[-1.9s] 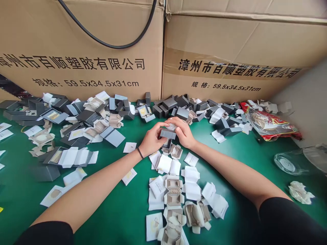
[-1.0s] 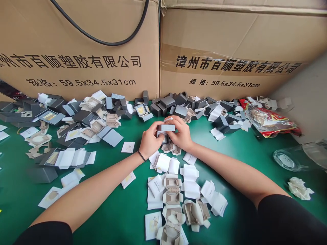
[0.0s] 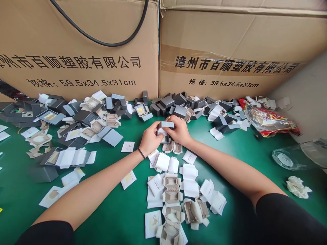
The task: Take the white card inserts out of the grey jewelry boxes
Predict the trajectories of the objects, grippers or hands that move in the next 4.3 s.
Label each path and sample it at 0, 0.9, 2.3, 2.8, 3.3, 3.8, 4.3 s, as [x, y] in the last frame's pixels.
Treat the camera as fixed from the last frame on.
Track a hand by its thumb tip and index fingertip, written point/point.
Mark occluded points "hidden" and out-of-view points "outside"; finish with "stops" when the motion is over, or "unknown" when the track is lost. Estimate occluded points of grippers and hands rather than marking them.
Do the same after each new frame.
grey jewelry box: [167, 128] [156, 124] [162, 128] [164, 129] stops
small white card: [190, 157] [176, 168] [175, 120] [167, 128] [166, 131] stops
left hand: [162, 136]/[165, 126] [159, 127]/[159, 119] [161, 126]/[164, 122] [163, 127]/[165, 125] [165, 129]/[167, 126] stops
right hand: [164, 126]/[167, 128] [172, 152]/[167, 152] [175, 123]/[172, 114] [171, 131]/[168, 129] [171, 127]/[169, 127] stops

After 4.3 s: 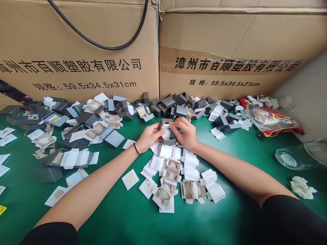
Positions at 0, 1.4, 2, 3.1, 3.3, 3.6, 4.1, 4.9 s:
grey jewelry box: [167, 131] [160, 130] [157, 128] [156, 129] [155, 129] [160, 137] [160, 138] [151, 125]
small white card: [166, 131] [160, 128] [157, 124] hidden hidden hidden hidden hidden
folded white cardboard insert: [174, 139] [174, 139] [177, 139] [165, 123] [165, 123] [169, 127] [172, 127] [167, 126]
left hand: [168, 130]/[168, 127] [162, 124]/[162, 122] [158, 123]/[163, 122] [159, 124]/[164, 121] [158, 123]/[164, 121] [163, 129]/[167, 128] [165, 132]/[168, 131] [152, 120]/[159, 117]
right hand: [172, 127]/[170, 128] [172, 129]/[170, 125] [170, 131]/[172, 133] [189, 117]/[188, 131] [178, 119]/[182, 131] [182, 116]/[176, 120] [172, 125]/[171, 125] [176, 130]/[167, 124]

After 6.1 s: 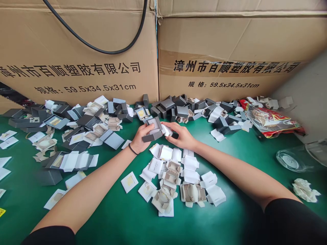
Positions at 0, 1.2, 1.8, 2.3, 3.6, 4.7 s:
left hand: [155, 124]/[160, 122] [158, 127]/[155, 121] [157, 127]/[156, 121] [164, 131]/[161, 127] stops
right hand: [168, 136]/[161, 123] [168, 131]/[168, 116] [165, 140]/[162, 127] [166, 136]/[164, 122] [163, 143]/[167, 137] [165, 139]/[164, 135]

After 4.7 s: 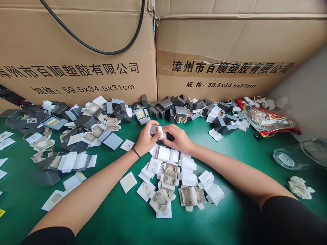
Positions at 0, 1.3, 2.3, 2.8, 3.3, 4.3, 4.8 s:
right hand: [164, 139]/[162, 135] [162, 143]/[161, 141] [160, 141]/[161, 132] [160, 142]/[159, 136] [161, 141]/[160, 139] [160, 143]/[160, 143] [160, 144]/[159, 142]

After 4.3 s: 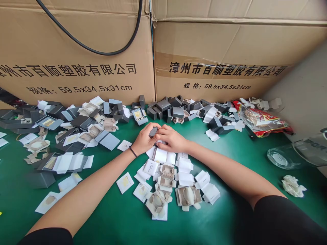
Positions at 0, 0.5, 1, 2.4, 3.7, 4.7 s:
grey jewelry box: [154, 133] [153, 133] [153, 133] [151, 139] [162, 132] [163, 133]
right hand: [157, 144]/[157, 143] [157, 144]/[156, 143] [158, 143]/[158, 144] [159, 137]/[161, 135] [162, 135]/[163, 125] [167, 133]/[165, 128]

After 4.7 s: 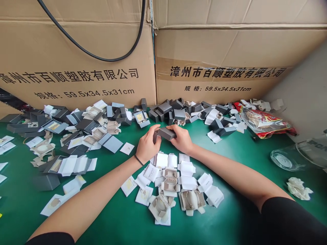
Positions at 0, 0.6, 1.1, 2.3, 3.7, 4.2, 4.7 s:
grey jewelry box: [165, 135] [169, 140] [167, 140] [187, 111] hidden hidden hidden
grey jewelry box with yellow-marked card: [142, 118] [142, 118] [142, 118] [142, 118] [142, 118] [146, 122] [149, 126]
left hand: [159, 136]/[160, 127] [163, 145]/[166, 133] [165, 150]/[166, 130] [186, 115]/[184, 102] [151, 134]/[156, 133] [148, 132]/[148, 128] [153, 134]/[152, 130]
right hand: [169, 135]/[167, 130] [164, 139]/[163, 137] [164, 138]/[166, 137] [192, 118]/[191, 107] [180, 137]/[171, 133] [184, 133]/[176, 134] [162, 165]/[157, 157]

